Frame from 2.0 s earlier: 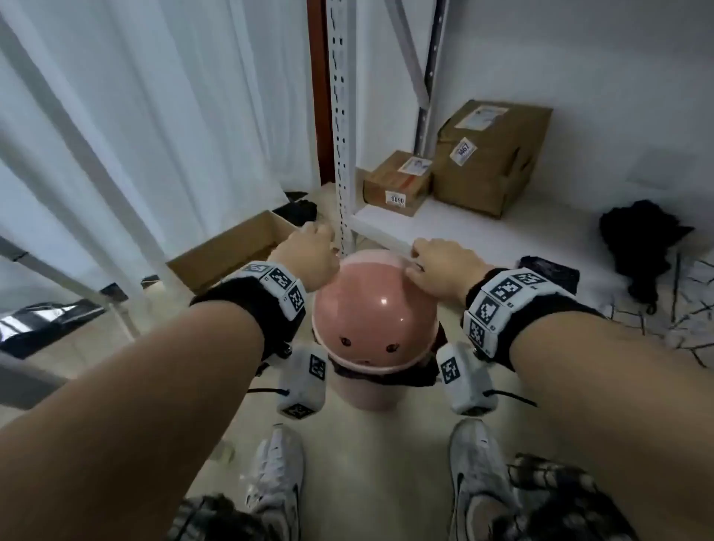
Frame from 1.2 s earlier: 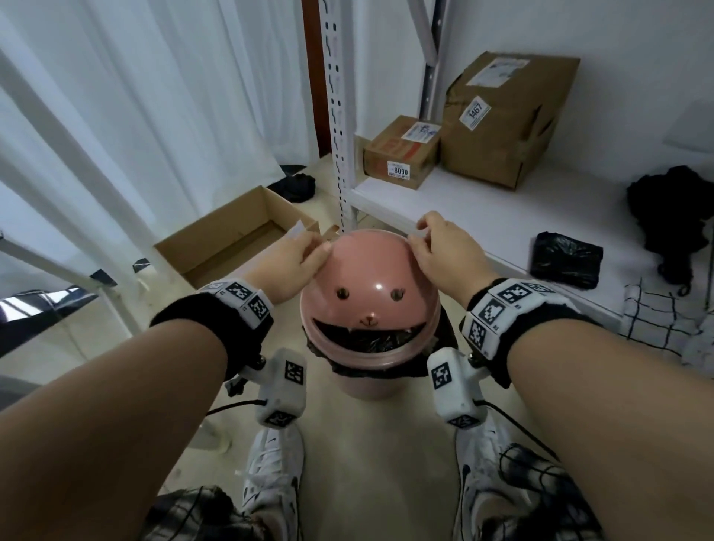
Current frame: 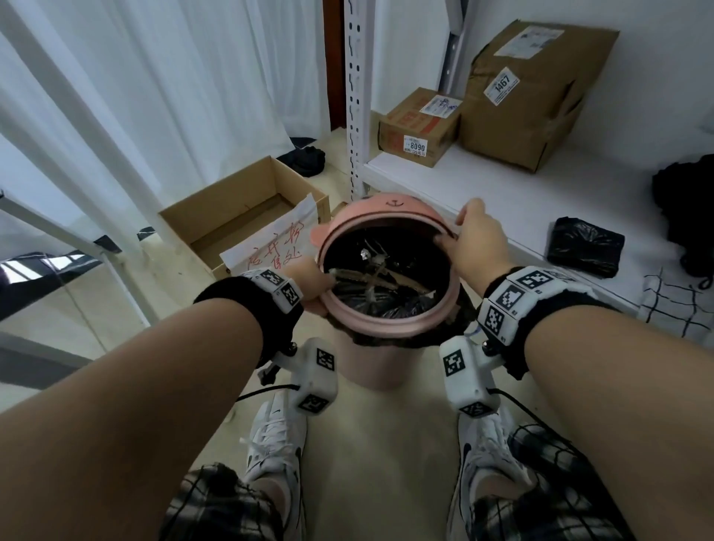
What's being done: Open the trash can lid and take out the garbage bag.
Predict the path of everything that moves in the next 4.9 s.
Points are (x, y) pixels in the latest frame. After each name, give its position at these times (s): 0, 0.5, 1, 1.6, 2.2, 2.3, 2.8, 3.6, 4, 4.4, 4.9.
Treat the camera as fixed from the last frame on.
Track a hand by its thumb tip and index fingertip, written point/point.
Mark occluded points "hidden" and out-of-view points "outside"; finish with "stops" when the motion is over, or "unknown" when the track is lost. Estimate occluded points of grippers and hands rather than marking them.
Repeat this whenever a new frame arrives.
pink domed trash can lid: (388, 214) (422, 202) (441, 198) (484, 207) (455, 197) (454, 197) (456, 195) (463, 193) (463, 198) (462, 195) (454, 197)
pink trash can body: (377, 363) (390, 317) (399, 306) (407, 297) (408, 288) (411, 287) (414, 294) (405, 302) (409, 302) (413, 292) (402, 310)
black garbage bag with blue drawstrings: (385, 279) (385, 279) (407, 216) (437, 211) (406, 228) (407, 226) (413, 233) (416, 230) (415, 229) (420, 230) (412, 238)
left hand: (330, 278)/(326, 294) (366, 241)/(365, 251) (405, 258)/(374, 247) (416, 259)/(390, 221) (403, 234)/(387, 236) (401, 233)/(388, 236) (426, 267)/(382, 214) (422, 266)/(384, 213) (422, 266)/(389, 217) (421, 265)/(391, 218) (407, 257)/(392, 210)
right hand: (441, 233)/(459, 220) (400, 278)/(407, 265) (410, 261)/(416, 248) (422, 257)/(442, 247) (414, 243)/(423, 227) (412, 243)/(422, 225) (416, 222)/(421, 231) (411, 248)/(426, 232) (425, 234)/(425, 222) (429, 238)/(439, 240) (420, 242)/(418, 228)

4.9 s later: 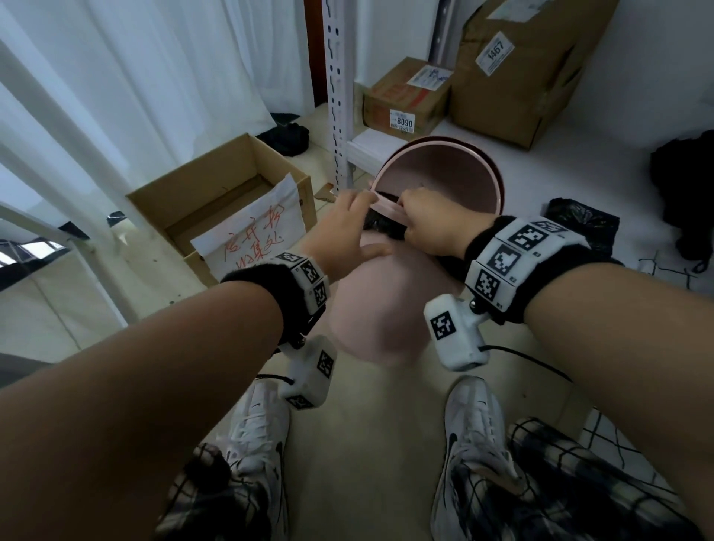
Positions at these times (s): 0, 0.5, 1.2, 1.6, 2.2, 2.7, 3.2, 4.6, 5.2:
pink domed trash can lid: (441, 176) (432, 178) (452, 177) (475, 190) (390, 192) (382, 196) (418, 213) (416, 135) (274, 181)
pink trash can body: (385, 299) (383, 293) (392, 277) (378, 293) (367, 320) (359, 326) (358, 333) (372, 340) (359, 375)
black garbage bag with blue drawstrings: (385, 224) (381, 224) (413, 222) (427, 261) (350, 293) (350, 293) (350, 293) (365, 329) (353, 334)
left hand: (389, 243)/(374, 192) (379, 225)/(361, 198) (382, 208)/(378, 226) (398, 241)/(377, 219) (356, 247)/(354, 218) (353, 255)/(348, 236) (349, 283)/(353, 215) (305, 289)/(299, 299) (276, 261)/(281, 251)
right hand: (404, 226)/(402, 211) (392, 230)/(392, 210) (396, 218)/(413, 215) (395, 236)/(413, 230) (365, 252)/(374, 233) (348, 266)/(365, 252) (347, 278)/(375, 266) (352, 223)/(368, 210) (313, 267)/(310, 261)

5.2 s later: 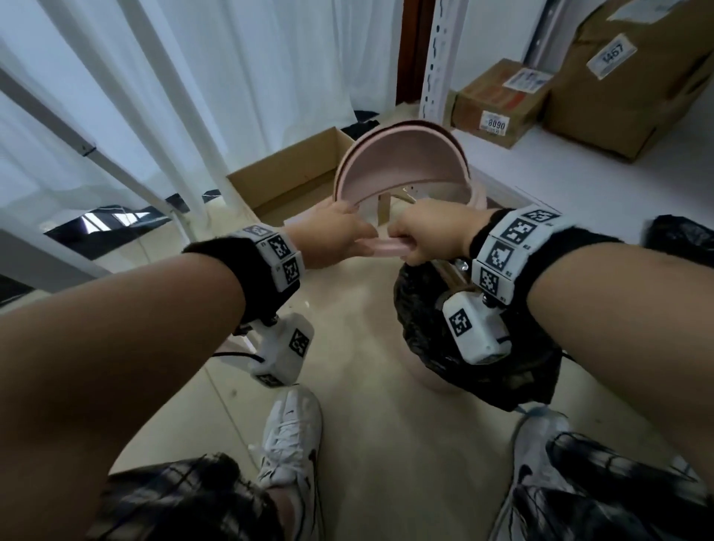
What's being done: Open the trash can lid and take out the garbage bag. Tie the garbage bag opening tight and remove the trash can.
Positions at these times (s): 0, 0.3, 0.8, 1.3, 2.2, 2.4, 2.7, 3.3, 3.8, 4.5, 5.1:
pink domed trash can lid: (404, 167) (354, 207) (322, 269) (322, 285) (345, 341) stops
pink trash can body: (446, 363) (446, 363) (437, 363) (445, 356) (475, 349) (461, 347) stops
black garbage bag with blue drawstrings: (441, 323) (441, 323) (447, 330) (463, 326) (489, 316) (481, 308) (476, 308) (467, 315) (473, 301) (457, 299) (481, 304)
left hand: (374, 246)/(375, 238) (380, 272)/(365, 275) (371, 303)/(356, 311) (372, 306)/(364, 297) (420, 259)/(413, 268) (410, 238)/(408, 252) (413, 251)/(401, 275) (405, 228)/(404, 239) (423, 223)/(411, 234) (425, 222)/(418, 229) (452, 249)/(418, 243)
right hand: (407, 255)/(407, 249) (409, 260)/(391, 226) (390, 285)/(397, 258) (406, 283)/(413, 259) (518, 279)/(525, 257) (536, 283)/(535, 234) (541, 293)/(533, 232) (439, 295)/(432, 277) (457, 268)/(450, 263) (455, 233)/(463, 232) (503, 256)/(530, 197)

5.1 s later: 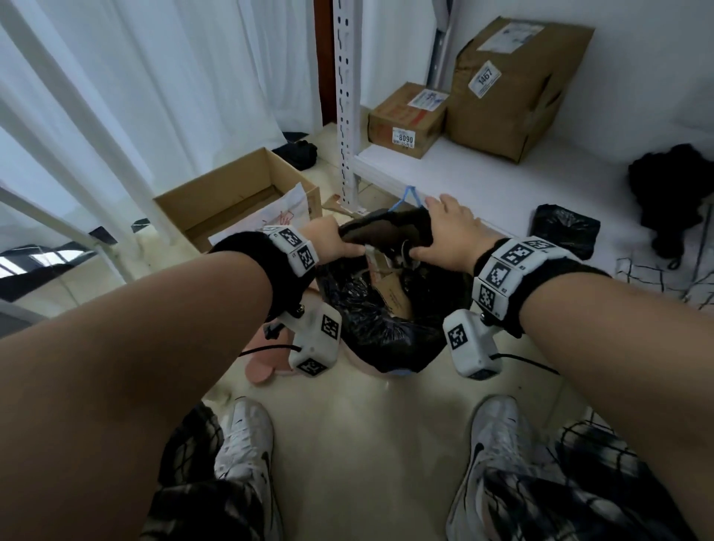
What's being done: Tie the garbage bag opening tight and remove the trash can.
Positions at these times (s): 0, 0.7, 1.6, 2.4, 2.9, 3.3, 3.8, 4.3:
black garbage bag with blue drawstrings: (390, 292) (402, 272) (384, 264) (396, 258) (396, 254) (396, 265) (401, 264) (418, 268)
left hand: (366, 248)/(339, 247) (364, 264)/(342, 268) (328, 200)/(324, 197) (336, 174)/(328, 166) (341, 176)/(337, 191) (341, 244)/(308, 241) (361, 119)/(362, 153) (427, 108)/(440, 116)
right hand: (410, 250)/(427, 197) (454, 250)/(459, 256) (419, 249)/(429, 252) (446, 239)/(463, 225) (466, 161)/(473, 168) (459, 267)/(479, 257) (436, 124)/(434, 165) (433, 108)/(438, 134)

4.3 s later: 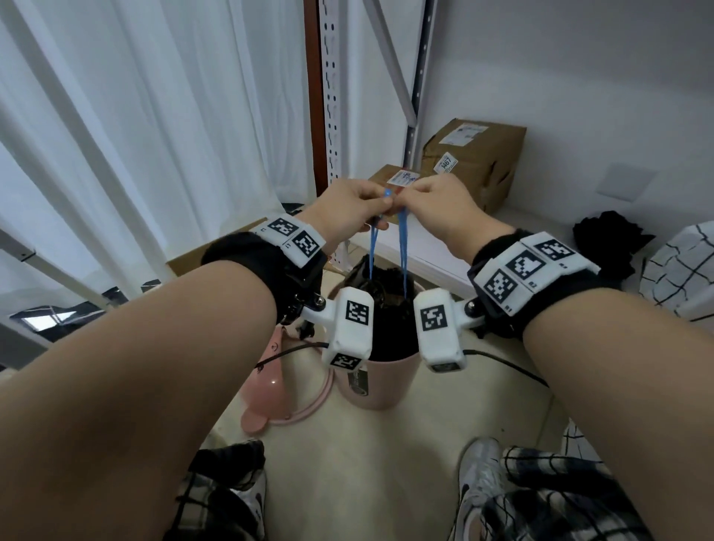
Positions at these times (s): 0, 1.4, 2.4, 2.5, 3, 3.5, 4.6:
black garbage bag with blue drawstrings: (390, 312) (387, 318) (382, 329) (381, 330) (371, 329) (385, 316) (372, 312)
left hand: (389, 198)/(398, 203) (304, 206)/(319, 213) (365, 320)/(369, 302) (364, 325)/(369, 306) (363, 273)/(358, 292) (350, 233)/(358, 247) (372, 226)/(363, 246)
right hand: (393, 198)/(400, 213) (370, 288)/(375, 300) (386, 324)/(382, 326) (387, 324)/(386, 327) (375, 271)/(370, 287) (402, 244)/(390, 260) (360, 250)/(371, 279)

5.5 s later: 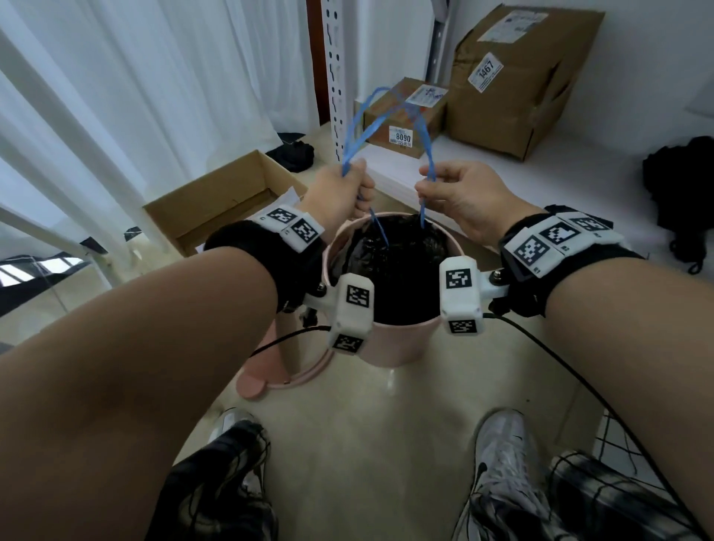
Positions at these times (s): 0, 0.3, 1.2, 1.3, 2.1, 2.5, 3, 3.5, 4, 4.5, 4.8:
black garbage bag with blue drawstrings: (398, 271) (394, 275) (388, 293) (387, 290) (385, 286) (383, 281) (379, 282) (372, 281) (384, 279) (391, 283) (398, 280)
left hand: (363, 158)/(371, 185) (333, 136)/(353, 167) (396, 213)/(394, 227) (382, 216)/(392, 215) (354, 179)/(371, 201) (330, 167)/(343, 191) (333, 157)/(341, 193) (369, 182)/(355, 223) (320, 182)/(310, 185) (373, 232)/(379, 222) (398, 237)/(398, 237)
right hand: (418, 184)/(417, 176) (404, 178)/(402, 184) (380, 255)/(377, 241) (376, 241)/(379, 224) (384, 229)/(369, 212) (371, 193)/(374, 212) (375, 211)/(388, 192) (359, 199)/(358, 225) (386, 205)/(384, 231) (383, 220)/(379, 228) (394, 209)/(398, 225)

